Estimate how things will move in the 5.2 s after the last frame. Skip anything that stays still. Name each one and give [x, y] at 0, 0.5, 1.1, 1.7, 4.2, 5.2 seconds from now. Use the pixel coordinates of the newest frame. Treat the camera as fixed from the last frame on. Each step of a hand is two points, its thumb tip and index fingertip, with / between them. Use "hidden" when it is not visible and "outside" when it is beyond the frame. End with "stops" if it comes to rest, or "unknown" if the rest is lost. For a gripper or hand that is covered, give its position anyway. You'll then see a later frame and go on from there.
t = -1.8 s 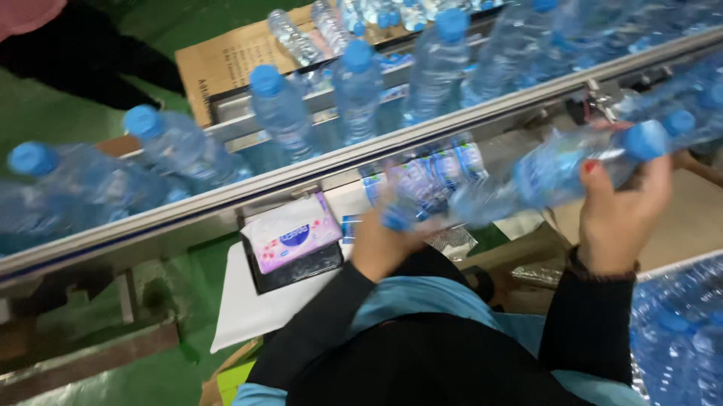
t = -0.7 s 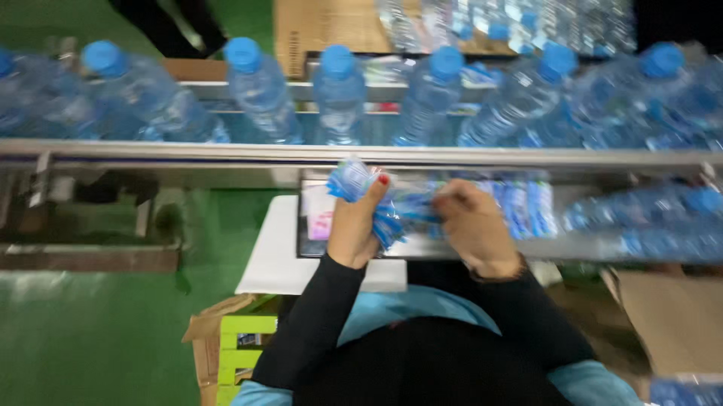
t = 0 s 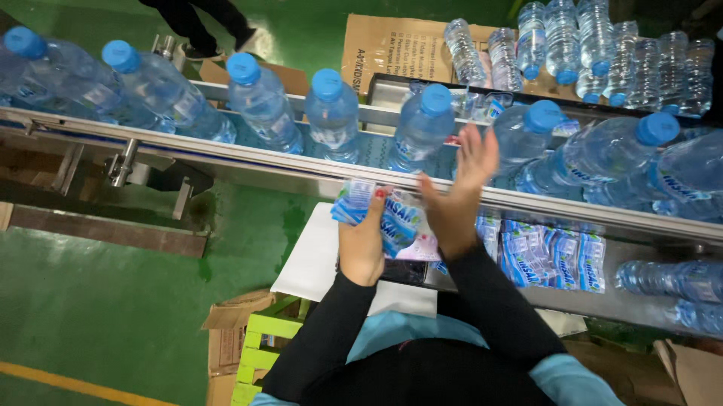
bunch of blue plastic label sleeves: [378, 217] [395, 218] [417, 230] [443, 234] [512, 88] [437, 238]
water bottle with blue cap: [680, 279] [680, 279] [680, 279] [680, 279] [641, 155] hidden
blue plastic label sleeve: hidden hidden [452, 237] [583, 150] hidden hidden
left hand: [382, 200]/[382, 191] [397, 203]/[406, 188] [420, 214]/[421, 211] [456, 213]/[465, 209] [497, 117]/[479, 100] [464, 234]/[463, 227]
right hand: [416, 182]/[455, 148] [526, 135]/[529, 142] [465, 235]/[468, 232] [548, 159]/[624, 149] outside [487, 250]/[489, 232]

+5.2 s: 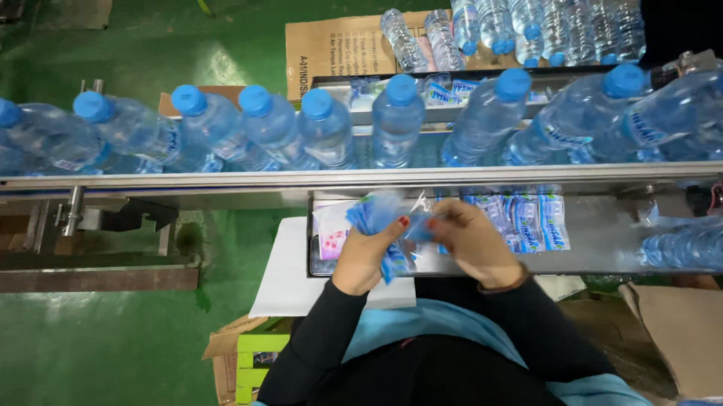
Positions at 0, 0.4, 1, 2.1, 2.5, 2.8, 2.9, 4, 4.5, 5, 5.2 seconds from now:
bunch of blue plastic label sleeves: [381, 231] [378, 233] [366, 226] [420, 226] [403, 229] [386, 231] [379, 230] [369, 222] [339, 239] [388, 227] [410, 225]
blue plastic label sleeve: [420, 222] [440, 95] hidden hidden hidden hidden hidden hidden hidden hidden hidden
blue plastic label sleeve: hidden hidden [392, 229] [519, 99] [454, 101] [410, 111] [383, 99] hidden hidden hidden hidden
blue plastic label sleeve: hidden hidden hidden hidden hidden hidden hidden hidden [389, 226] [590, 170] [623, 69]
left hand: [405, 222]/[405, 216] [384, 220]/[397, 207] [385, 212]/[383, 207] [424, 209]/[436, 204] [408, 209]/[419, 206] [392, 212]/[401, 208] [384, 213]/[393, 208] [387, 208]/[384, 201] [357, 222]/[355, 214] [394, 217]/[407, 195] [418, 212]/[427, 197]
right hand: [435, 233]/[435, 215] [431, 117]/[460, 119] [400, 227]/[404, 209] [500, 117]/[576, 79] [443, 113]/[517, 62] [391, 130]/[451, 81] [375, 118]/[423, 58] [516, 108]/[514, 127] [428, 203]/[426, 165] [616, 183]/[606, 181] [628, 107]/[617, 109]

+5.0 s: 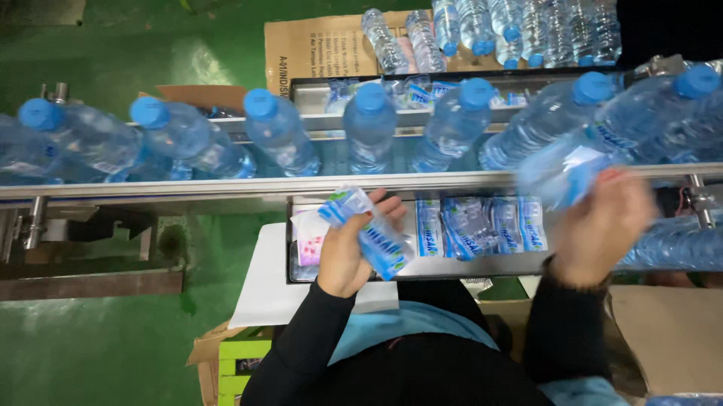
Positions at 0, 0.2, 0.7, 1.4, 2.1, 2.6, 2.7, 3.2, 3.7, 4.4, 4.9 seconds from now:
bunch of blue plastic label sleeves: [366, 231] [387, 230] [402, 216] [444, 222] [470, 224] [452, 219] [453, 218] [424, 216] [438, 220] [446, 224] [421, 228]
blue plastic label sleeve: [565, 171] [593, 71] hidden hidden hidden hidden hidden hidden hidden hidden hidden
blue plastic label sleeve: hidden hidden [433, 225] [552, 109] hidden hidden hidden hidden hidden hidden hidden
blue plastic label sleeve: hidden hidden hidden hidden hidden [508, 224] [573, 175] [501, 124] hidden hidden hidden
blue plastic label sleeve: hidden hidden hidden hidden hidden hidden hidden hidden [540, 199] [577, 83] [468, 115]
left hand: [371, 222]/[385, 199] [394, 216]/[404, 200] [419, 211]/[425, 209] [462, 204]/[474, 206] [486, 210]/[494, 196] [461, 208]/[480, 195] [461, 205]/[477, 196] [438, 200]/[438, 201] [456, 208]/[460, 205] [455, 206]/[470, 201] [429, 211]/[438, 203]
right hand: [590, 185]/[580, 182] [598, 110]/[588, 112] [458, 231]/[453, 208] [521, 123]/[615, 91] [673, 202]/[668, 192] [527, 232]/[530, 234] [607, 202]/[599, 191] [476, 149]/[560, 111] [574, 214]/[578, 202] [582, 116]/[615, 92] [450, 125]/[512, 74]

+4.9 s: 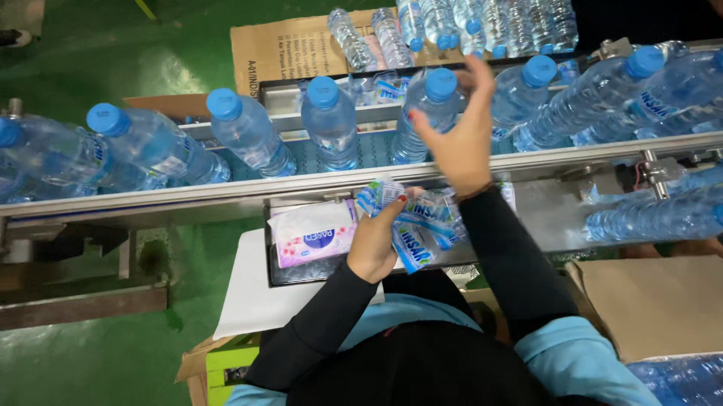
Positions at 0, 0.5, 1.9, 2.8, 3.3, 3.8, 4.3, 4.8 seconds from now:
bunch of blue plastic label sleeves: [398, 222] [395, 214] [422, 220] [350, 243] [539, 342] [573, 350] [397, 243] [367, 240]
left hand: [404, 205]/[412, 196] [413, 201]/[407, 191] [436, 203]/[432, 199] [354, 221]/[360, 223] [519, 359]/[596, 331] [575, 381]/[631, 322] [403, 229]/[396, 220] [391, 232]/[385, 227]
right hand: [416, 119]/[468, 66] [456, 200]/[455, 203] [677, 65]/[676, 70] [497, 196]/[496, 186] unknown

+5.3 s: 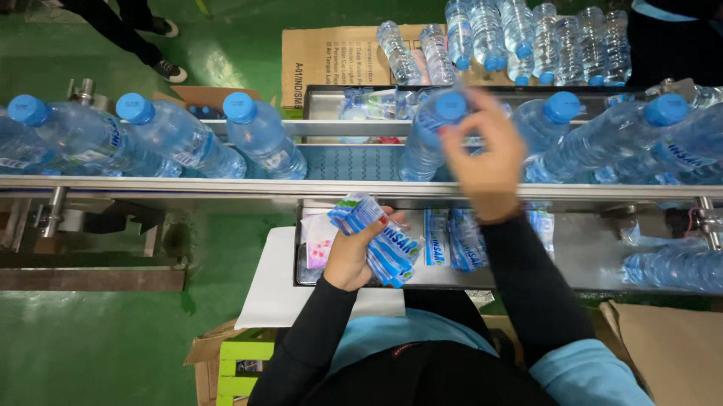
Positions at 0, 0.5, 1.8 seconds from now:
bunch of blue plastic label sleeves: [375, 238] [357, 232] [425, 241]
left hand: [391, 228]/[393, 213] [374, 221]/[367, 215] [441, 226]/[434, 220]
right hand: [443, 129]/[457, 144] [384, 240]/[397, 212] [523, 238]/[518, 234]

